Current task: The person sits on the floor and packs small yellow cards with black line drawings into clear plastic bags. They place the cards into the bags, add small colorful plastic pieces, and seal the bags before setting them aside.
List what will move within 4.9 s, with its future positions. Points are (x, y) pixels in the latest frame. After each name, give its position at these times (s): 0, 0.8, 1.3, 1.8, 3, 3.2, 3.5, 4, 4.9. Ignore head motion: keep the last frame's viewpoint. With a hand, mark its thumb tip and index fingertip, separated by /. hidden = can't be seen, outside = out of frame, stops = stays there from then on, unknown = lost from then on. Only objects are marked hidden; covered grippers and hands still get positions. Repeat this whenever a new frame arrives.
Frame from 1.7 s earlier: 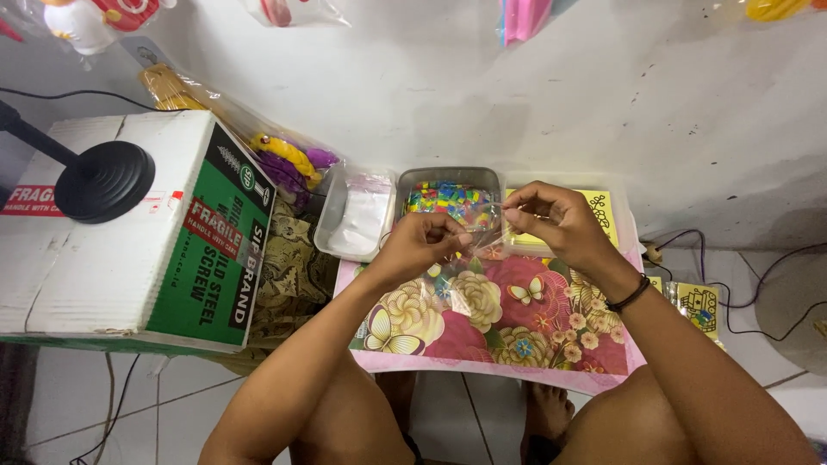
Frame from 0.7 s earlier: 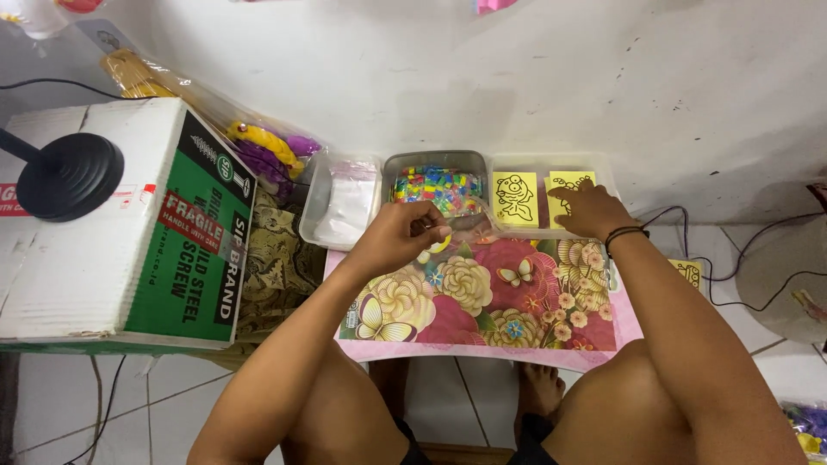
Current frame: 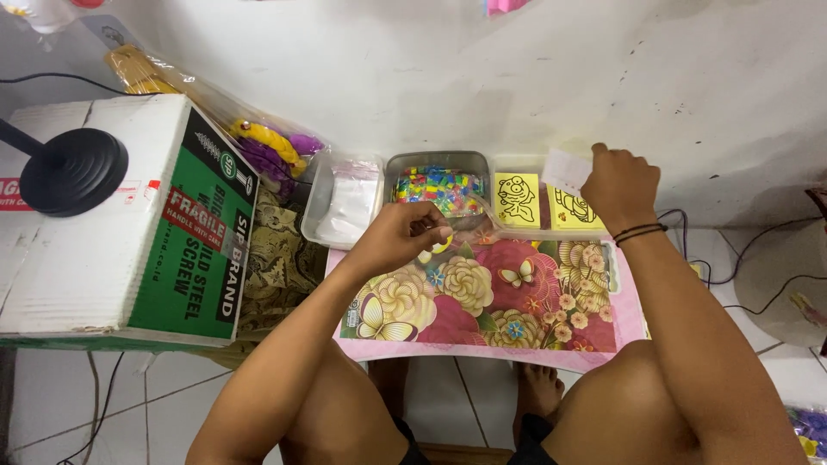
clear plastic bag: (457, 245) (456, 243) (457, 244) (458, 245) (453, 253) (454, 252) (464, 258) (478, 240) (471, 243)
yellow card with flower drawing: (571, 173) (531, 181) (542, 158) (546, 146) (495, 183) (485, 183) (454, 207) (430, 242) (421, 267)
left hand: (444, 234)/(443, 232) (441, 235)/(443, 236) (443, 234)/(447, 237) (445, 238)/(448, 238) (445, 224)/(456, 229) (449, 225)/(461, 230) (460, 234)/(467, 239) (461, 225)/(473, 223) (454, 204)/(467, 199)
right hand: (601, 177)/(597, 157) (556, 166)/(558, 146) (555, 163)/(573, 156) (544, 168)/(559, 145) (522, 173)/(539, 154) (524, 175)/(540, 135) (510, 188)/(510, 145) (511, 197)/(503, 175) (498, 219)/(487, 200)

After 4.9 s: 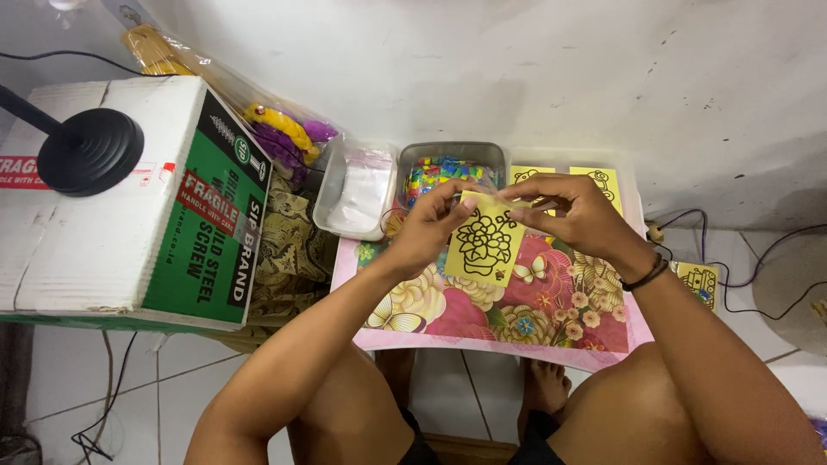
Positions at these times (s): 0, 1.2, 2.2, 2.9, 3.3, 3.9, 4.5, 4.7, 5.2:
clear plastic bag: (486, 236) (505, 217) (401, 184) (394, 183) (393, 184) (399, 188) (403, 190) stops
yellow card with flower drawing: (486, 239) (501, 230) (400, 201) (392, 197) (391, 200) (395, 203) (398, 207) stops
left hand: (470, 197)/(484, 192) (475, 223)/(478, 225) (375, 186)/(384, 185) (367, 182)/(378, 185) (368, 183)/(378, 189) (374, 186)/(382, 191) (377, 189)/(385, 194) stops
right hand: (515, 213)/(504, 194) (532, 186)/(533, 149) (473, 216)/(469, 202) (424, 239)/(425, 238) (427, 227)/(417, 228) (424, 217)/(424, 209) (409, 216)/(421, 215) stops

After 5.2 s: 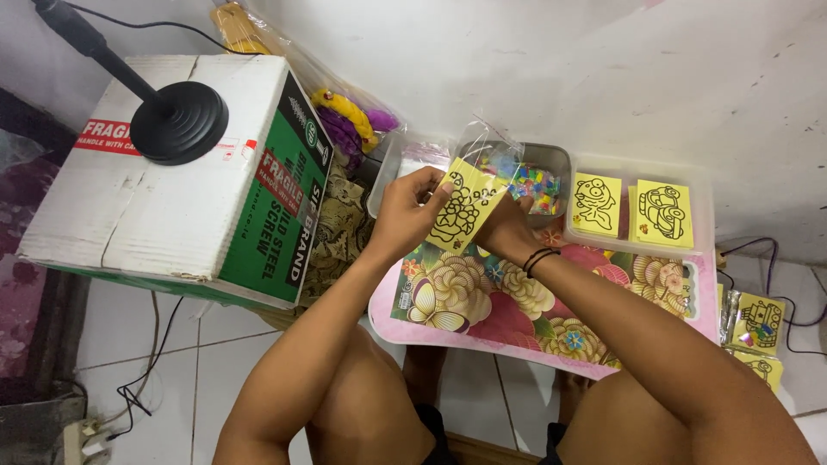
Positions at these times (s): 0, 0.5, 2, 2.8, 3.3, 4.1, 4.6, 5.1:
clear plastic bag: (470, 190) (469, 191) (487, 212) (504, 238) (521, 243) (490, 185) (501, 201) (499, 205)
yellow card with flower drawing: (464, 207) (463, 208) (476, 227) (491, 248) (509, 251) (483, 202) (486, 216) (484, 220)
thin wooden stick: hidden hidden (556, 160) (552, 222) (543, 246) hidden hidden hidden
left hand: (447, 184)/(453, 188) (447, 184)/(453, 191) (463, 205)/(468, 210) (486, 221)/(497, 219) (499, 227)/(510, 228) (468, 187)/(477, 181) (471, 195)/(483, 190) (472, 200)/(482, 197)
right hand: (461, 216)/(470, 210) (463, 215)/(468, 205) (575, 165)/(571, 158) (573, 215)/(571, 210) (568, 216)/(551, 212) (554, 207)/(545, 201) (533, 224)/(530, 217) (528, 229)/(531, 217)

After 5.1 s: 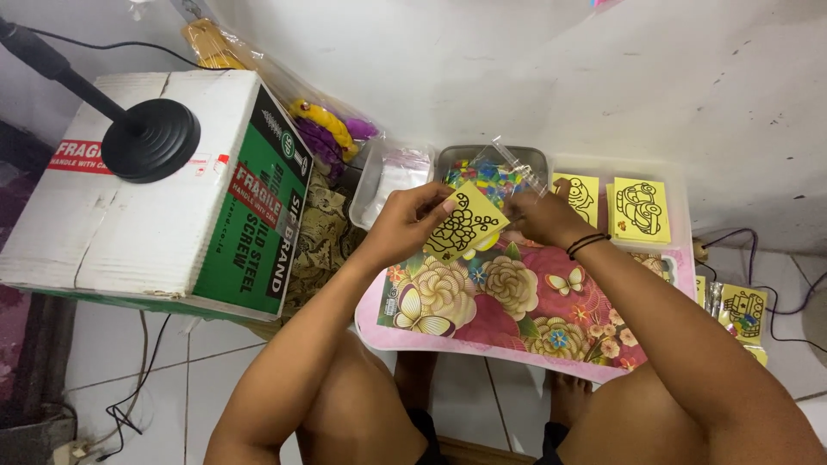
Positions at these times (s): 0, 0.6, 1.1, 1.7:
clear plastic bag: (476, 207) (479, 214) (487, 245) (491, 245)
yellow card with flower drawing: (461, 222) (464, 228) (473, 255) (479, 251)
small strip of colorful plastic pieces: hidden (553, 172) (525, 217) (498, 229)
left hand: (449, 204)/(459, 200) (455, 211)/(462, 201) (470, 228)/(482, 220) (478, 236)/(490, 225)
right hand: (510, 229)/(513, 217) (553, 181)/(544, 174) (537, 220)/(532, 204) (514, 231)/(542, 217)

